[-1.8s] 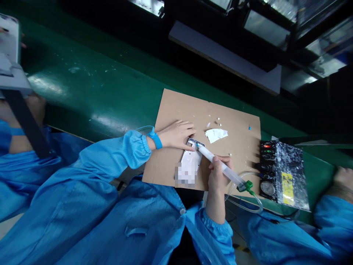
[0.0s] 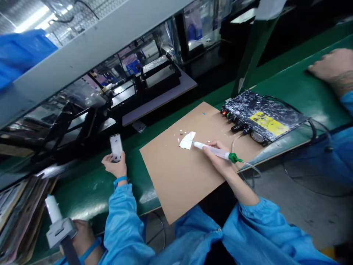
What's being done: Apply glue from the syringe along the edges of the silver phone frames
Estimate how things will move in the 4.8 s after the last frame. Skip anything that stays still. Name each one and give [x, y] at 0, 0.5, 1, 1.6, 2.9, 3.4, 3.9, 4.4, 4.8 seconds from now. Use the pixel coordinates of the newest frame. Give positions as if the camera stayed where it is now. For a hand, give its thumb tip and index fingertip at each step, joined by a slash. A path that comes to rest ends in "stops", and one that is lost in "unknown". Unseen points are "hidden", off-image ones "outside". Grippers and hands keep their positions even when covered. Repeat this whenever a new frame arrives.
glue syringe with green cap: [215, 152] [206, 155] [209, 153] [200, 156] [198, 156] [198, 156] stops
silver phone frame: [116, 147] [174, 163] [184, 165] [184, 173] stops
left hand: [123, 153]/[111, 152] [165, 173]/[161, 159] [176, 160]/[173, 149] [181, 161]/[175, 157] stops
right hand: [203, 146]/[206, 147] [196, 153]/[196, 149] [197, 152]/[200, 148] [189, 157]/[196, 155] [188, 159]/[194, 155] [189, 158]/[195, 155] stops

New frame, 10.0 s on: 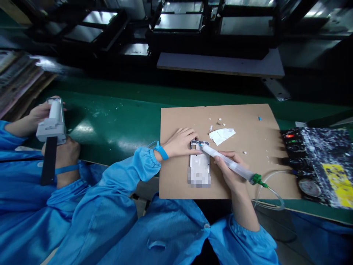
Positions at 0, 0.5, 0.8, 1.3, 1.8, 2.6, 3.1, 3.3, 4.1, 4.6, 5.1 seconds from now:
glue syringe with green cap: [227, 162] [228, 162] [232, 162] [228, 162] [227, 163] [228, 163] [227, 162] [230, 162] [235, 163] [245, 161] [239, 163]
silver phone frame: [199, 164] [209, 165] [207, 163] [197, 166] [192, 163] [193, 163] [196, 166] [196, 166] [187, 85] stops
silver phone frame: hidden hidden hidden hidden hidden hidden [63, 112] [63, 112] [119, 81] [150, 93] [205, 160]
left hand: [203, 153]/[196, 142] [202, 153]/[196, 142] [200, 149]/[195, 138] [197, 154]/[197, 139] [197, 154]/[198, 139] [197, 154]/[197, 139] [198, 154]/[198, 139] [197, 153]/[197, 137] [133, 91]/[116, 85] [149, 107]/[136, 98] [176, 153]/[180, 135]
right hand: [215, 155]/[218, 154] [216, 155]/[218, 154] [220, 154]/[222, 153] [216, 155]/[219, 154] [215, 156]/[219, 156] [216, 155]/[219, 155] [215, 155]/[218, 155] [218, 155]/[220, 154] [225, 154]/[225, 153] [237, 152]/[236, 153] [231, 154]/[231, 154]

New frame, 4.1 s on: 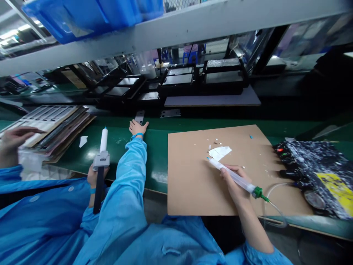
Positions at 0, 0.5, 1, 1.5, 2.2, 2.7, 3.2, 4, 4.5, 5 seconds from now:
glue syringe with green cap: [232, 175] [241, 174] [236, 176] [236, 177] [229, 177] stops
silver phone frame: [140, 118] [160, 124] [201, 169] [212, 175] [204, 172] stops
left hand: [147, 123]/[135, 120] [159, 134]/[149, 128] [181, 171]/[183, 154] [208, 176]/[209, 152] [210, 175]/[202, 160] stops
right hand: [221, 167]/[224, 168] [231, 165]/[233, 167] [227, 167]/[228, 169] [224, 168]/[228, 170] [216, 171]/[222, 173] [216, 170]/[222, 171] stops

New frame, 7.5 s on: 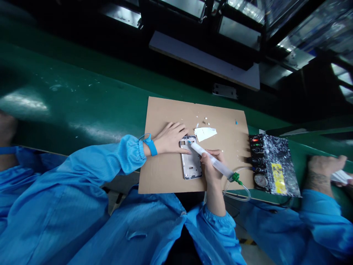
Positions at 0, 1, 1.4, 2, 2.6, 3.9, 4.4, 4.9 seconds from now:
glue syringe with green cap: [213, 160] [212, 160] [211, 159] [210, 159] [210, 159] [219, 162] [225, 159] [221, 157]
silver phone frame: [191, 157] [191, 157] [191, 157] [190, 157] [191, 157] [156, 63] stops
left hand: [192, 154]/[186, 137] [191, 154]/[186, 137] [191, 155]/[186, 137] [191, 155]/[187, 137] [192, 154]/[187, 137] [146, 85]/[142, 81] [186, 128]/[185, 125] [187, 133]/[188, 133]
right hand: [203, 152]/[206, 154] [201, 152]/[204, 153] [201, 152]/[204, 153] [201, 151]/[204, 152] [201, 151]/[204, 152] [214, 152]/[213, 153] [218, 151]/[219, 149] [214, 151]/[214, 150]

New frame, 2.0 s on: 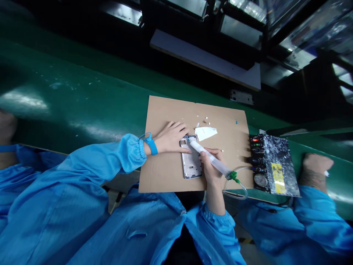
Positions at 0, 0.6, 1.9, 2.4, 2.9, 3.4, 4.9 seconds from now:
glue syringe with green cap: [211, 158] [211, 158] [219, 161] [225, 159] [221, 157] [221, 158] [230, 162]
silver phone frame: [191, 157] [191, 157] [157, 62] stops
white wiping cloth: [205, 132] [205, 132] [205, 132] [205, 132] [205, 132] [197, 136] [199, 141]
left hand: [191, 154]/[187, 136] [192, 154]/[188, 136] [147, 84]/[143, 80] [187, 127]/[185, 124] [188, 133]/[189, 132] [187, 130]/[188, 128] [201, 135]/[200, 136]
right hand: [201, 151]/[204, 151] [201, 151]/[204, 151] [214, 152]/[214, 152] [219, 150]/[220, 148] [214, 151]/[214, 150] [215, 152]/[214, 152] [224, 153]/[222, 155]

